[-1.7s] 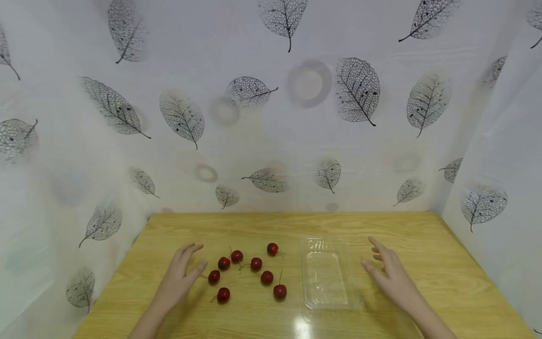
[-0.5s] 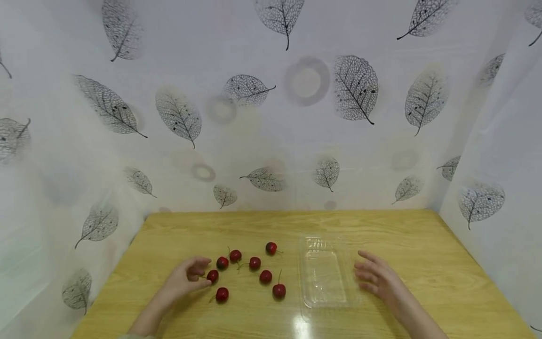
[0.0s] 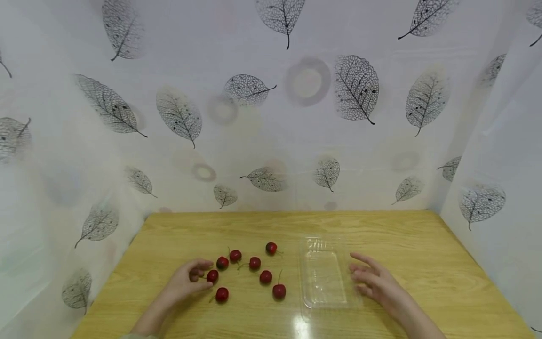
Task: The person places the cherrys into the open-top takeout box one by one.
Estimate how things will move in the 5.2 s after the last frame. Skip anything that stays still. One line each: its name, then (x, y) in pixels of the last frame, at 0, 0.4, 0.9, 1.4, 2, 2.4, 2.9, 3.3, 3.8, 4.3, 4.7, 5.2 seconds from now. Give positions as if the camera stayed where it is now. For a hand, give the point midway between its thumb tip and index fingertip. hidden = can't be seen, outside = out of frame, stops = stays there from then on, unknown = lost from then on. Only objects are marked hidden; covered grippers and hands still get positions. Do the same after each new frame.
dark red cherry: (213, 276) (213, 276) (212, 275) (210, 272) (209, 267) (216, 264) (232, 261) (245, 258) (268, 257) (289, 259) (304, 259) (318, 261)
left hand: (212, 276) (213, 278) (215, 278) (213, 275) (211, 269) (218, 266) (233, 262) (246, 260) (270, 258) (291, 260) (307, 260) (320, 264)

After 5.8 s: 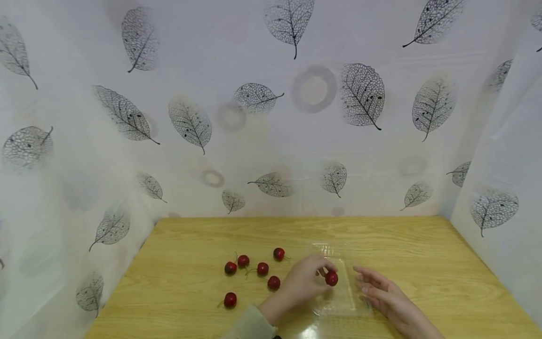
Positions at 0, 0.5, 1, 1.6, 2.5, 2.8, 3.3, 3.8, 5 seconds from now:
dark red cherry: (331, 279) (335, 289) (341, 301) stops
left hand: (333, 282) (336, 290) (337, 288) (337, 282) (313, 271) (301, 269) (276, 265) (260, 262) (229, 258)

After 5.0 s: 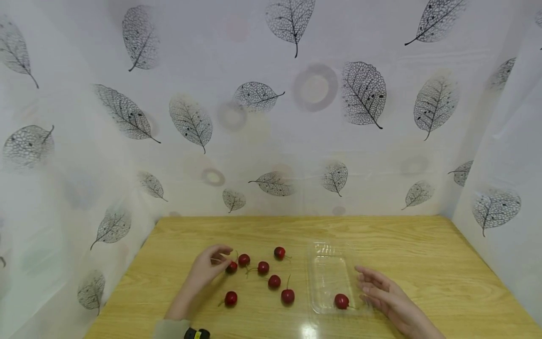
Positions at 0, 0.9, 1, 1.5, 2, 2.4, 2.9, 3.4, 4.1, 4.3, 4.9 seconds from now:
red cherry with a dark patch: (231, 267) (231, 267) (231, 266) (231, 266) (230, 265) (230, 261) (234, 257) (245, 254) (265, 254) (269, 254) (287, 255)
left hand: (230, 257) (230, 265) (230, 266) (232, 267) (231, 266) (230, 263) (235, 259) (246, 256) (266, 256) (271, 257) (287, 257)

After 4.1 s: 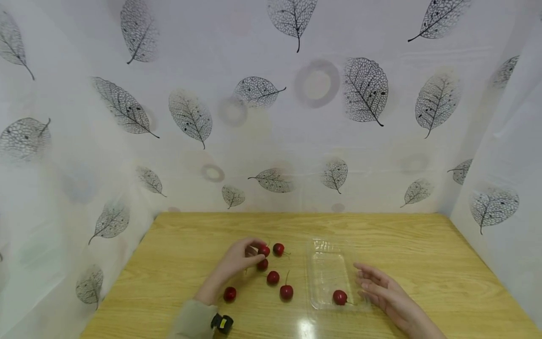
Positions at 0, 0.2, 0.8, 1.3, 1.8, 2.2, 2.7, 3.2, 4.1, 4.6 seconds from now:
red cherry with a dark patch: (264, 250) (268, 250) (286, 251) (298, 253) (310, 256) (319, 260) (328, 273) (328, 281) (327, 279) (325, 264)
left hand: (265, 252) (271, 253) (286, 253) (299, 255) (312, 258) (321, 263) (330, 276) (330, 285) (331, 290) (333, 286)

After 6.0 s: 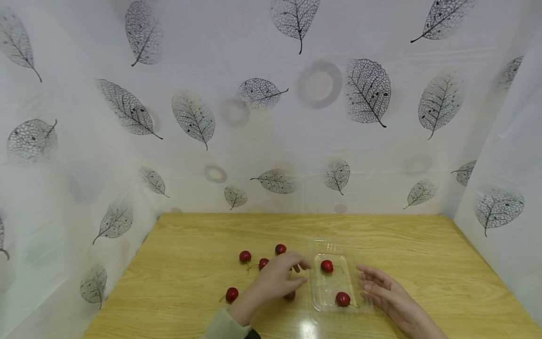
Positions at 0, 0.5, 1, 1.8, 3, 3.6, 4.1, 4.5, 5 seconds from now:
left hand: (308, 275) (293, 273) (276, 274) (255, 277) (238, 290) (236, 296) (236, 297) (237, 294) (239, 289)

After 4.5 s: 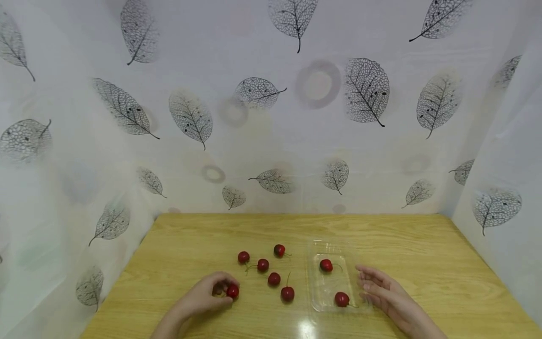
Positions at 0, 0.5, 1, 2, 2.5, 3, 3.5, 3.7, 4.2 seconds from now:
dark red cherry: (232, 292) (234, 286) (246, 280) (267, 276) (281, 270) (296, 268) (308, 269) (313, 268) (326, 273)
left hand: (236, 295) (238, 289) (248, 282) (270, 278) (284, 271) (299, 272) (311, 273) (315, 271) (329, 276)

